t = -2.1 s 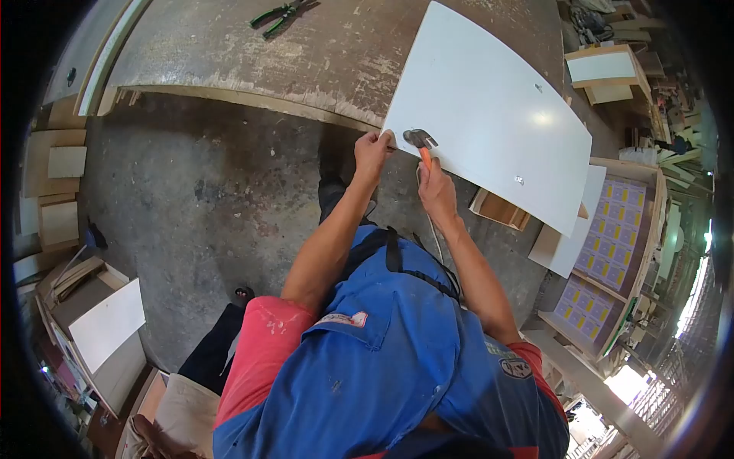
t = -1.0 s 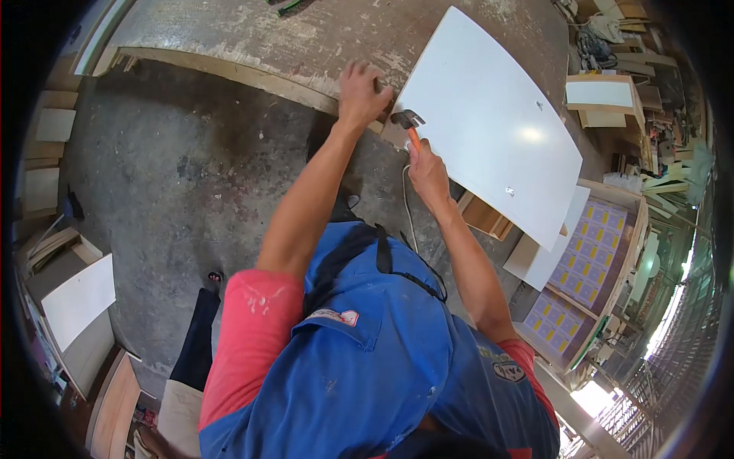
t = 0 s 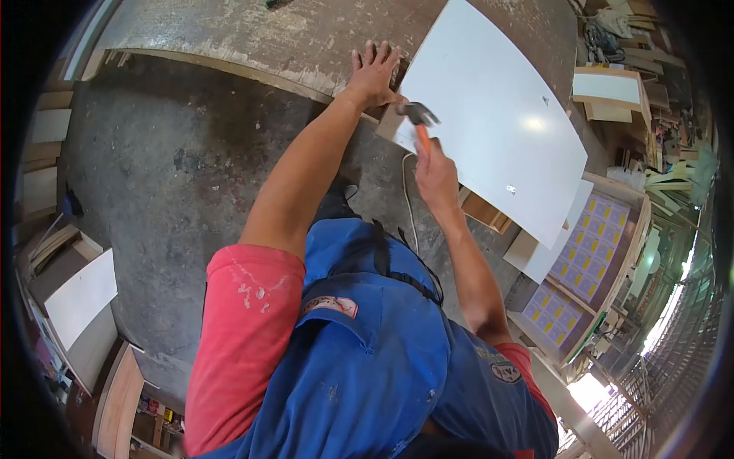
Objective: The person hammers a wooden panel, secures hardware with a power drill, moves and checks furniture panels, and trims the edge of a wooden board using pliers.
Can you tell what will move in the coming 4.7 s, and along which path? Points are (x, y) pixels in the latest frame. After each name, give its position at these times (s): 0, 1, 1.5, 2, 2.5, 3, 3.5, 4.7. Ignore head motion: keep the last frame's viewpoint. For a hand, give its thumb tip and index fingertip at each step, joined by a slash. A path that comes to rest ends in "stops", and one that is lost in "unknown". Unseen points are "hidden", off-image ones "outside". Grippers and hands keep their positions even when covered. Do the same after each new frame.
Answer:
orange-handled claw hammer: (422, 132) (429, 144) (421, 142) (433, 149) (418, 133) (400, 141) (412, 137) (443, 125)
large white wooden panel: (495, 120) (497, 123) (497, 123) (501, 125) (508, 129) (509, 128) (506, 128) (494, 126)
left hand: (404, 101)/(396, 43) (386, 115)/(383, 128) (386, 115)/(379, 124) (385, 115)/(380, 126) (386, 115)/(388, 125) (382, 119)/(387, 129) (383, 112)/(381, 120) (422, 89)/(441, 68)
right hand: (414, 145)/(420, 146) (429, 150)/(433, 154) (423, 151)/(429, 152) (435, 159)/(440, 160) (423, 144)/(428, 144) (409, 155)/(416, 152) (418, 151)/(424, 154) (447, 124)/(443, 138)

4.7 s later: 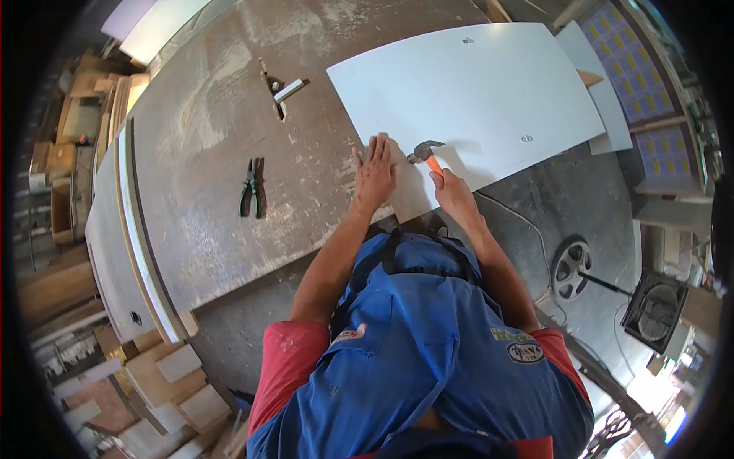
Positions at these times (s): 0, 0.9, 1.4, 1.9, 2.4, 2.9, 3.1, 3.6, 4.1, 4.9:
orange-handled claw hammer: (434, 165) (400, 133) (386, 152) (297, 174) (302, 182) stops
large white wooden panel: (470, 109) (470, 109) (470, 109) (470, 109) (471, 100) (473, 94) (628, 93) stops
left hand: (394, 164)/(386, 136) (368, 196)/(376, 167) (263, 187)/(245, 170) (264, 185)/(247, 172) (295, 177)/(278, 157) (353, 190)/(357, 165) (376, 191)/(385, 172) (470, 226)/(478, 215) (516, 250)/(519, 246) (618, 194)/(614, 189)
right hand: (432, 170)/(442, 177) (392, 145)/(400, 147) (377, 159)/(384, 160) (312, 197)/(310, 175) (430, 208)/(445, 198) (407, 215)/(410, 207) (423, 247)/(424, 241) (442, 313)/(440, 312) (502, 299)/(503, 300) (564, 273)/(561, 272)

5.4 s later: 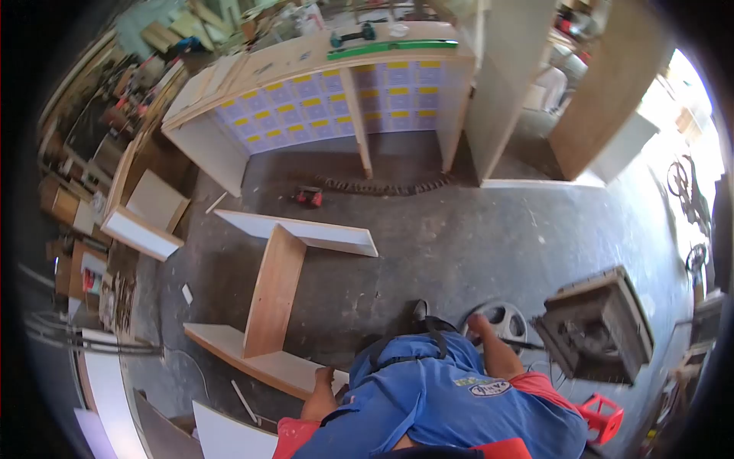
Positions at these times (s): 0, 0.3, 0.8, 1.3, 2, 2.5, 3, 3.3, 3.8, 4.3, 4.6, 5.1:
teal cordless drill: (351, 36) (351, 36) (351, 36) (346, 42) (349, 121) (356, 237) (351, 377) (337, 455) outside outside stops
left hand: (336, 367)/(333, 365) (344, 341)/(346, 343) (328, 262)/(325, 259) (425, 297)/(425, 299) (397, 261)/(392, 266) (480, 328)/(480, 328) (465, 388)/(463, 389) (466, 402)/(467, 399) outside outside outside outside
right hand: (466, 323)/(468, 325) (446, 227)/(446, 227) (363, 135)/(359, 133) (343, 45)/(338, 41) (304, 42)/(303, 40) (366, 238)/(357, 233) (355, 376)/(347, 371) (339, 451)/(330, 449) outside outside stops

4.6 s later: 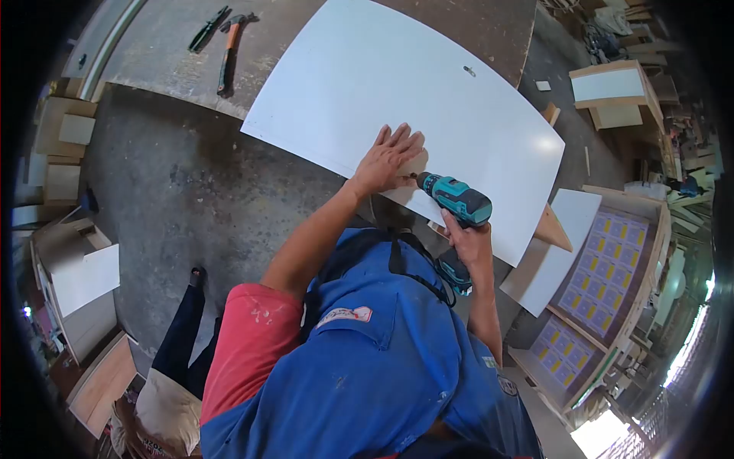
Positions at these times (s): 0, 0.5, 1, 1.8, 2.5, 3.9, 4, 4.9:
teal cordless drill: (456, 200) (450, 195) (449, 196) (444, 181) (446, 179) (485, 261) (474, 259) (454, 282)
left hand: (410, 177)/(425, 141) (413, 176)/(423, 146) (412, 177)/(422, 147) (411, 177)/(423, 149) (410, 173)/(416, 167) (477, 171)/(481, 184) (482, 177)/(482, 189) (502, 224)/(486, 230)
right hand: (446, 210)/(447, 217) (443, 211)/(449, 211) (443, 213)/(447, 213) (438, 201)/(448, 204) (439, 200)/(450, 207) (450, 260)/(476, 243) (447, 259)/(471, 237) (446, 265)/(453, 255)

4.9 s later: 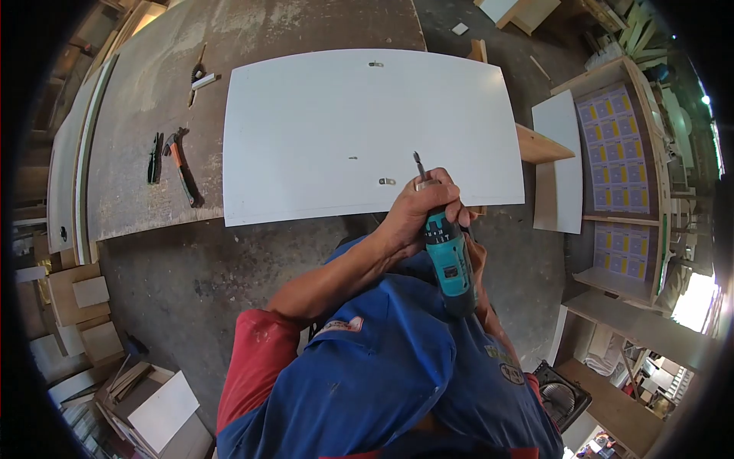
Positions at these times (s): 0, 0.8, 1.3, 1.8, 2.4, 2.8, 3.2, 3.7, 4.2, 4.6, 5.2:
teal cordless drill: (448, 255) (458, 253) (455, 248) (445, 246) (482, 262) (529, 306) (550, 337) (546, 332) (562, 317) (570, 308) (646, 271)
small metal bracket: (387, 181) (364, 180) hidden hidden hidden hidden hidden hidden hidden hidden hidden
left hand: (455, 181)/(445, 195) (371, 176)/(371, 166) (349, 160)/(349, 153) (371, 188)/(363, 176) (380, 154)/(380, 155) (544, 196)/(543, 205) (578, 272)/(575, 278) (611, 281)/(609, 284) (638, 252)/(637, 254) (650, 233)/(649, 234) (662, 179)/(662, 177)
right hand: (446, 242)/(447, 230) (450, 258)/(457, 244) (446, 259)/(453, 244) (445, 260)/(453, 242) (486, 278)/(492, 264) (532, 314)/(537, 304) (553, 336)/(551, 337) (552, 325)/(550, 327) (561, 315)/(557, 319) (570, 303)/(568, 308) (650, 267)/(648, 270)

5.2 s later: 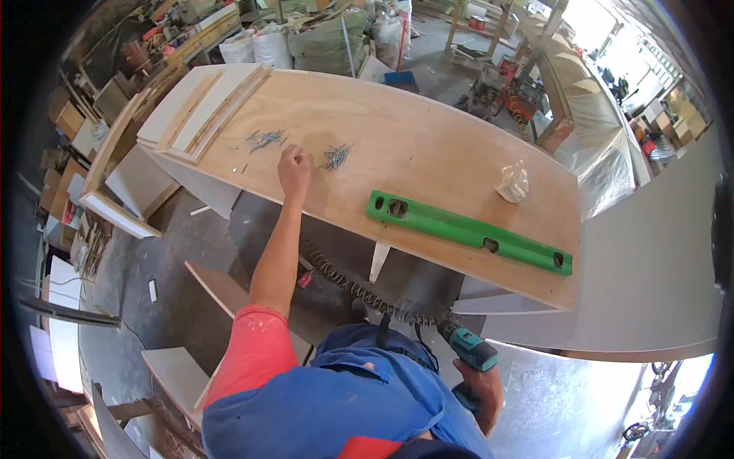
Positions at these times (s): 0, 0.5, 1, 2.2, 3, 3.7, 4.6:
teal cordless drill: (469, 347) (438, 154) (426, 142) (430, 182) (430, 182) hidden hidden
large white wooden panel: (130, 448) (130, 448) (130, 448) (130, 448) (130, 448) outside outside
left hand: (298, 149)/(297, 143) (286, 162)/(278, 151) (303, 388)/(303, 388) (415, 445)/(413, 445) outside outside outside
right hand: (456, 359)/(462, 357) (436, 177)/(439, 154) (424, 161)/(426, 140) (411, 403)/(396, 394) outside outside (185, 450)/(182, 440)

